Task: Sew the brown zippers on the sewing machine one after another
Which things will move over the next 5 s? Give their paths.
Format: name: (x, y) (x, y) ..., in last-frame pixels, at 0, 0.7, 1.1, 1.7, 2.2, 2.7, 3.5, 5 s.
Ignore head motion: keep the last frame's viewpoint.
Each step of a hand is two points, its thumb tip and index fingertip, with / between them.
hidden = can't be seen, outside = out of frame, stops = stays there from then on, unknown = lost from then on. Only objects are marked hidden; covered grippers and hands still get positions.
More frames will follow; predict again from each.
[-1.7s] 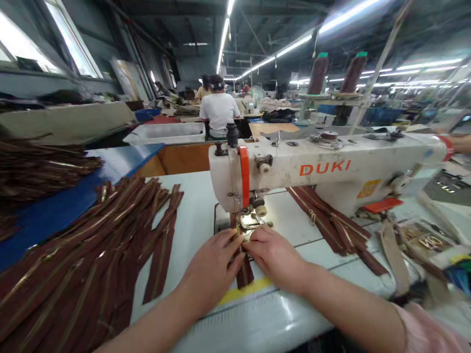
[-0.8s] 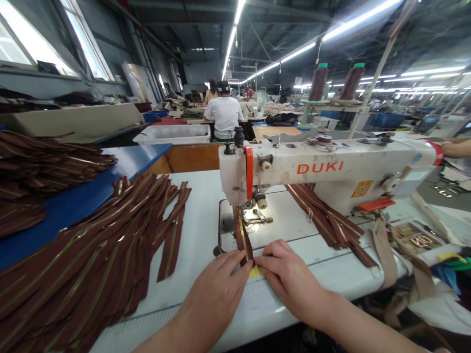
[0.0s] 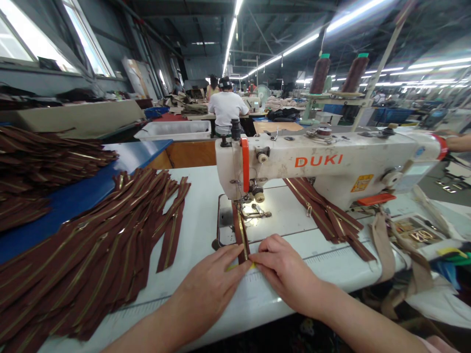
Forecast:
brown zipper with gold teeth: (240, 230) (240, 228) (241, 227) (239, 230) (239, 229) (239, 229) (239, 224) (238, 217)
left hand: (235, 275)/(252, 264) (240, 265)/(254, 258) (239, 266)/(254, 259) (237, 269)/(255, 259) (235, 270)/(255, 258) (236, 269)/(255, 258) (237, 263)/(252, 252) (239, 236)/(242, 228)
right hand: (256, 264)/(247, 266) (262, 265)/(251, 266) (260, 268)/(249, 264) (250, 236)/(245, 236) (246, 241)/(245, 241) (245, 242)/(244, 238) (245, 235)/(248, 236) (248, 229)/(245, 228)

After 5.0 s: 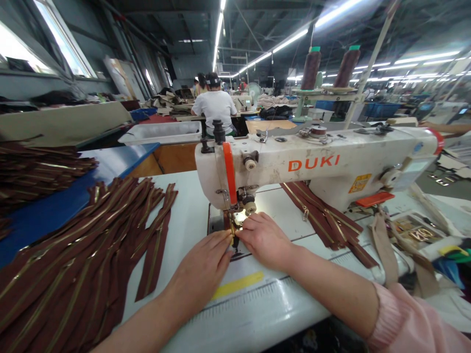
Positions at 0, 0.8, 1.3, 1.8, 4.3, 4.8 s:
brown zipper with gold teeth: (230, 227) (229, 219) (228, 219) (215, 243) (208, 272) (155, 302)
left hand: (231, 250)/(235, 239) (229, 236)/(234, 229) (229, 235)/(235, 227) (203, 307)/(216, 291) unknown
right hand: (241, 240)/(239, 239) (240, 236)/(241, 237) (240, 233)/(243, 238) (241, 235)/(241, 241) (221, 243)/(230, 250) (236, 236)/(234, 241)

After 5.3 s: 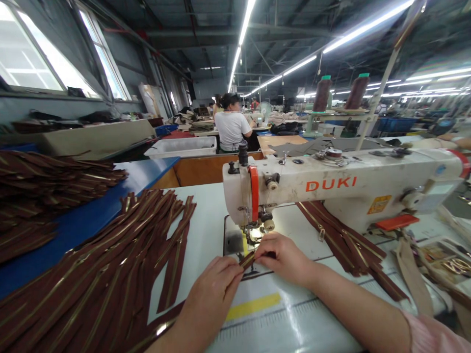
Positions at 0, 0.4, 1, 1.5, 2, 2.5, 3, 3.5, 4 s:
brown zipper with gold teeth: (175, 316) (175, 316) (176, 316) (176, 317) (233, 336) (235, 331) (242, 319) (251, 319) (251, 316)
left hand: (237, 272)/(245, 276) (234, 273)/(247, 271) (230, 279)/(249, 268) (228, 280)/(248, 268) (245, 275)/(253, 286) (240, 282)/(257, 273) (236, 285)/(256, 273) (240, 277)/(256, 263) (241, 278)/(255, 263)
right hand: (257, 260)/(255, 265) (258, 255)/(256, 262) (258, 256)/(257, 261) (258, 255)/(257, 260) (253, 253)/(254, 255) (255, 250)/(253, 254) (257, 248)/(254, 249) (258, 278)/(251, 278) (257, 278)/(260, 282)

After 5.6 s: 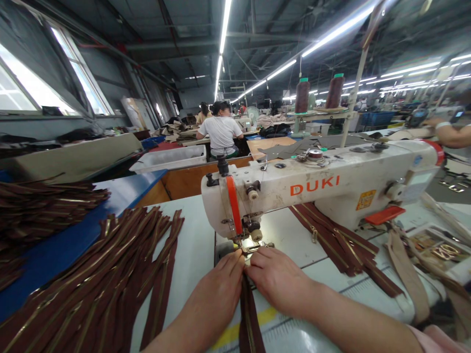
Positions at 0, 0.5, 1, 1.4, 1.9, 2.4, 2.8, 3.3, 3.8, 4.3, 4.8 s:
brown zipper with gold teeth: (248, 314) (248, 316) (246, 317) (246, 316) (246, 316) (249, 313) (250, 319) (250, 321) (249, 323) (254, 330) (257, 326)
left hand: (233, 277)/(247, 262) (233, 281)/(246, 265) (230, 290)/(248, 270) (231, 292)/(248, 272) (230, 288)/(246, 269) (233, 277)/(248, 262) (236, 275)/(246, 261) (234, 280)/(247, 264) (234, 280)/(247, 267) outside/(265, 345) outside/(273, 337)
right hand: (251, 281)/(251, 281) (253, 282)/(251, 283) (251, 290)/(249, 291) (251, 289)/(248, 290) (251, 286)/(249, 288) (250, 279)/(249, 277) (252, 277)/(250, 277) (252, 279)/(249, 277) (253, 277)/(249, 275) (267, 311)/(257, 320) (269, 321)/(263, 339)

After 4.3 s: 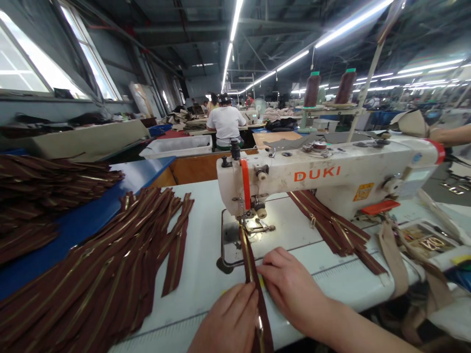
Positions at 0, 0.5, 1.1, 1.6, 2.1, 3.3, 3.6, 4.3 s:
brown zipper with gold teeth: (254, 289) (257, 286) (258, 297) (258, 308) (258, 310) (257, 303) (257, 301) (254, 286)
left hand: (249, 317)/(263, 301) (261, 317)/(270, 295) (263, 319)/(276, 310) (249, 280)/(260, 278) (248, 283)/(260, 278) (246, 281)/(259, 275) (245, 280)/(259, 274) (243, 260)/(253, 257)
right hand: (266, 277)/(257, 283) (267, 284)/(262, 296) (262, 292)/(259, 290) (265, 295)/(259, 289) (265, 290)/(261, 290) (266, 294)/(264, 294) (266, 292)/(263, 291) (260, 268)/(260, 269)

